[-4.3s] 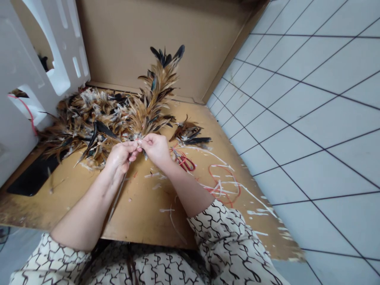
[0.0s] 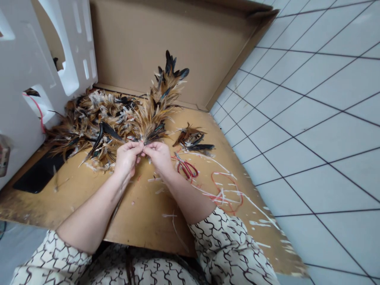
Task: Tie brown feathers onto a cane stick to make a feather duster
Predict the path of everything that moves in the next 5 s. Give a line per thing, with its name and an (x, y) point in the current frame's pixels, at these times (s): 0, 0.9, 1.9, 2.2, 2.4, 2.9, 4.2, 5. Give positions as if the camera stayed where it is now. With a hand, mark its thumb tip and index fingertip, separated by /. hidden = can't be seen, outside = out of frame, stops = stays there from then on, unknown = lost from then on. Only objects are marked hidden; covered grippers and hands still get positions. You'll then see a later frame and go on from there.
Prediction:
feather duster on cane stick: (154, 109) (151, 104) (170, 89) (172, 89) (174, 90) (180, 103) (174, 98) (156, 92)
red string: (173, 159) (174, 159) (147, 142) (147, 142) (148, 142) (176, 159) (180, 158) (160, 167)
left hand: (146, 143)/(143, 146) (143, 140)/(139, 143) (148, 143)/(143, 142) (152, 144)/(144, 143) (149, 144)/(145, 143) (138, 145)/(141, 143) (153, 143)/(151, 145) (141, 141)/(138, 141)
right hand: (140, 147)/(142, 150) (143, 143)/(144, 148) (143, 139)/(151, 149) (145, 140)/(150, 147) (145, 140)/(150, 148) (143, 145)/(143, 148) (146, 139)/(156, 147) (147, 143)/(148, 146)

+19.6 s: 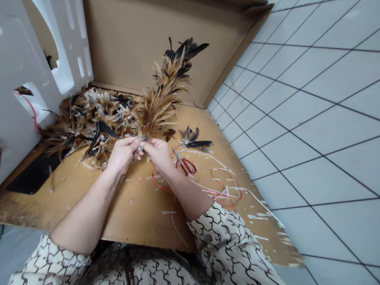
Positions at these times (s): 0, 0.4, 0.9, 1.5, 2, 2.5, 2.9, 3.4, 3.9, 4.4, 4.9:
feather duster on cane stick: (161, 101) (157, 99) (151, 99) (145, 102) (145, 101) (148, 103) (148, 102) (150, 102) (149, 100) (144, 97) (150, 97)
red string: (155, 178) (159, 179) (155, 182) (161, 178) (161, 178) (161, 178) (161, 178) (161, 178) (161, 178) (161, 178) (162, 184)
small brown feather tuft: (170, 134) (170, 134) (170, 134) (170, 134) (175, 118) (148, 141) (144, 141) (144, 141) (141, 141) (136, 140) hidden
left hand: (146, 139)/(144, 144) (146, 139)/(141, 150) (141, 141)/(138, 145) (136, 143)/(135, 142) (136, 142)/(136, 140) (139, 143)/(137, 144) (140, 143)/(138, 144) (140, 145)/(139, 144) (140, 141)/(137, 145) (136, 140)/(136, 142) (139, 139)/(138, 145)
right hand: (136, 140)/(144, 149) (139, 142)/(142, 148) (137, 145)/(135, 150) (178, 128)/(173, 126) (176, 123)/(174, 125) (144, 134)/(148, 138) (144, 133)/(147, 136) (143, 135)/(148, 137) (142, 136)/(145, 135) (134, 145)/(143, 151) (138, 143)/(142, 145)

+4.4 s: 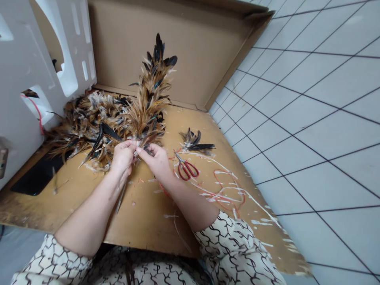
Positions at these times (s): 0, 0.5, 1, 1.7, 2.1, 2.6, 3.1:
feather duster on cane stick: (148, 101) (153, 100) (155, 99) (145, 90) (185, 97) (190, 103) (190, 119)
red string: (161, 187) (165, 188) (165, 188) (140, 148) (161, 181) (161, 180) (159, 178)
left hand: (139, 143)/(139, 144) (142, 142)/(141, 148) (145, 142)/(142, 149) (135, 139)/(135, 143) (142, 143)/(146, 143) (145, 148)/(149, 143) (145, 153)/(150, 144)
right hand: (137, 147)/(145, 154) (141, 146)/(144, 148) (138, 145)/(146, 149) (139, 147)/(140, 151) (144, 145)/(144, 149) (148, 145)/(149, 148) (153, 140)/(153, 142)

